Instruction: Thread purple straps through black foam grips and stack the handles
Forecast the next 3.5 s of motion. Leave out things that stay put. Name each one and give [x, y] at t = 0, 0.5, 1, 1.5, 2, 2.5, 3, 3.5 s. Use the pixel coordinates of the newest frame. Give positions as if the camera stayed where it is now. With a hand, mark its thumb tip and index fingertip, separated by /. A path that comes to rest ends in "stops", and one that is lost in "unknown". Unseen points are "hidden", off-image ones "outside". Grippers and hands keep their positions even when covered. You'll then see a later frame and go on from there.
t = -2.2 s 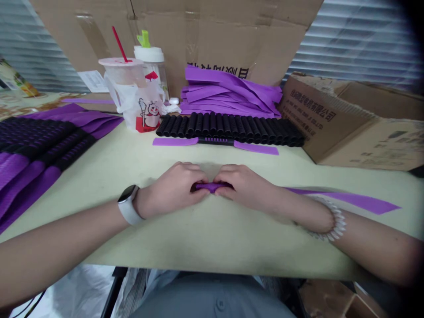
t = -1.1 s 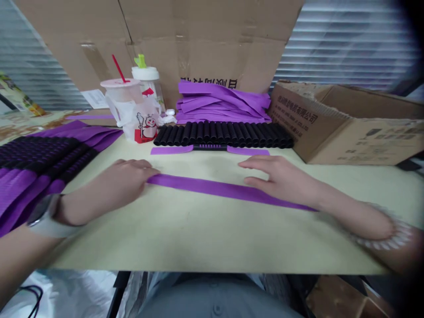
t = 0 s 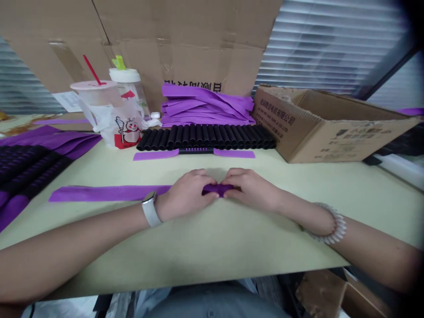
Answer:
purple strap: [140, 193] [142, 193] [148, 189] [153, 183] [139, 195] [141, 195] [139, 197] [138, 197]
left hand: [217, 193]/[216, 191] [218, 193]/[217, 195] [219, 195]/[212, 200] [214, 187]/[215, 184] [219, 194]/[215, 189] [221, 192]/[219, 189] [219, 193]/[218, 191] [219, 192]/[217, 195]
right hand: [224, 192]/[220, 193] [224, 193]/[221, 196] [224, 193]/[228, 200] [227, 188]/[224, 187] [227, 190]/[223, 192] [227, 191]/[222, 192] [226, 193]/[223, 194] [227, 191]/[225, 198]

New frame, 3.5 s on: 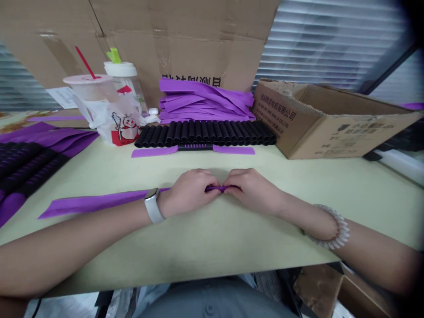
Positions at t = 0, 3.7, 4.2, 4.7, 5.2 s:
purple strap: hidden [349, 160] [241, 191] [257, 177] [257, 179]
left hand: [218, 189]/[216, 193] [176, 167]/[180, 175] [183, 185]/[189, 177] [193, 194]/[196, 192] [190, 191]/[192, 187]
right hand: [226, 188]/[224, 195] [251, 98]/[249, 111] [202, 177]/[199, 173] [219, 183]/[209, 180] [201, 190]/[199, 191]

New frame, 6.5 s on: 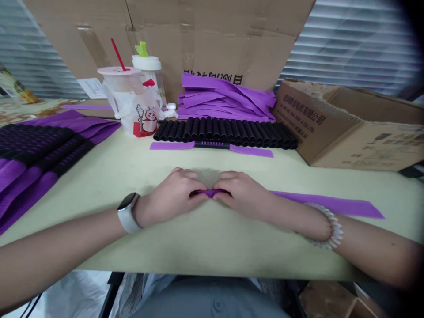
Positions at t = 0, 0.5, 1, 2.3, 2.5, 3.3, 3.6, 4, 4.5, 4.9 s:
purple strap: [288, 196] [294, 206] [294, 205] [292, 186] [292, 185] [294, 206] [282, 214] [282, 215] [281, 206] [274, 186]
left hand: [208, 194]/[206, 198] [207, 193]/[206, 198] [207, 189]/[205, 194] [200, 187]/[204, 186] [201, 189]/[201, 188] [202, 193]/[200, 201] [205, 196]/[195, 205] [206, 200]/[198, 207] [205, 184]/[207, 181] [197, 181]/[204, 185]
right hand: [215, 194]/[215, 196] [214, 194]/[216, 199] [217, 191]/[216, 195] [211, 189]/[209, 189] [211, 189]/[210, 188] [213, 193]/[211, 200] [216, 199]/[216, 205] [214, 203]/[214, 206] [217, 189]/[220, 195] [244, 186]/[238, 183]

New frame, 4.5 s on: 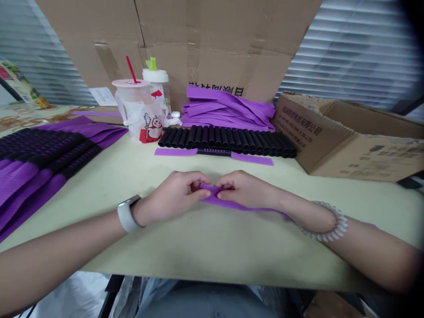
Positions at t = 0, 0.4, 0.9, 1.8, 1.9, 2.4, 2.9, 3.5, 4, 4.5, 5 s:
purple strap: [282, 213] [275, 193] [268, 185] [272, 192] [272, 193] [271, 194] [270, 191] [284, 200] [276, 195] [275, 194] [274, 188]
left hand: [208, 190]/[210, 187] [200, 187]/[206, 190] [199, 183]/[203, 179] [203, 228]/[210, 193] [200, 227]/[207, 193] [192, 224]/[199, 194] [188, 179]/[202, 169] [206, 194]/[210, 184] [207, 196]/[206, 198] [207, 196]/[206, 197] [202, 186]/[200, 191]
right hand: [219, 195]/[222, 200] [246, 192]/[240, 190] [252, 183]/[251, 179] [237, 221]/[229, 185] [258, 220]/[250, 185] [317, 211]/[310, 185] [283, 179]/[275, 169] [224, 197]/[218, 191] [216, 197]/[214, 196] [217, 197]/[215, 197] [226, 181]/[223, 187]

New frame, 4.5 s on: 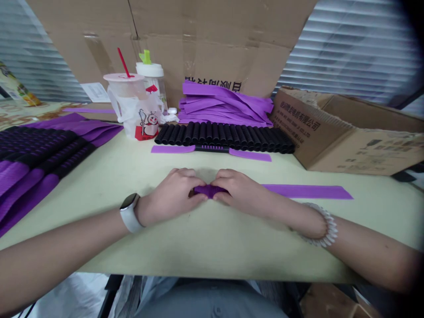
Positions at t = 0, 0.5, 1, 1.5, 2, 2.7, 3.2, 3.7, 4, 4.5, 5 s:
purple strap: [273, 190] [272, 183] [278, 190] [270, 190] [277, 197] [288, 208] [275, 208] [283, 183] [287, 198] [276, 194] [276, 193]
left hand: [205, 193]/[204, 194] [200, 183]/[198, 188] [200, 190]/[204, 190] [198, 192]/[203, 190] [201, 194]/[203, 200] [203, 194]/[202, 201] [197, 182]/[203, 179] [196, 190]/[199, 194] [201, 192]/[200, 198] [197, 193]/[204, 192] [199, 194]/[202, 193]
right hand: [215, 194]/[213, 194] [224, 178]/[221, 184] [213, 191]/[212, 192] [214, 192]/[208, 192] [214, 194]/[211, 200] [209, 196]/[208, 201] [222, 187]/[220, 189] [231, 190]/[228, 192] [215, 192]/[213, 193] [213, 194]/[210, 195] [212, 194]/[210, 194]

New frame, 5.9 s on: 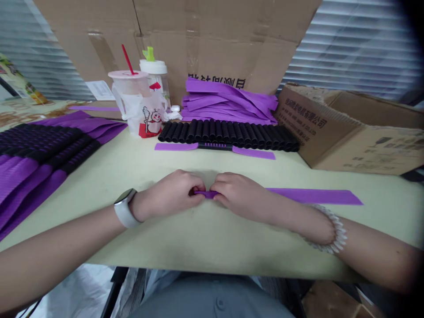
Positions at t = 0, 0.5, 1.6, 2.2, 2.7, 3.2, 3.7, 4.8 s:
purple strap: [278, 193] [284, 216] [297, 221] [316, 222] [325, 229] [328, 242] [333, 242] [318, 221]
black foam grip: hidden hidden hidden [189, 124] [191, 107] [205, 204] [209, 205] [209, 203]
left hand: [201, 194]/[202, 199] [210, 192]/[202, 200] [222, 190]/[215, 195] [198, 126]/[193, 126] [194, 123]/[191, 121] [214, 211]/[217, 204] [221, 212]/[221, 211] [218, 216]/[219, 197]
right hand: [215, 195]/[216, 198] [224, 201]/[228, 207] [221, 192]/[234, 199] [243, 184]/[251, 194] [247, 186]/[256, 195] [242, 203]/[250, 214] [237, 208]/[248, 221] [246, 178]/[244, 175]

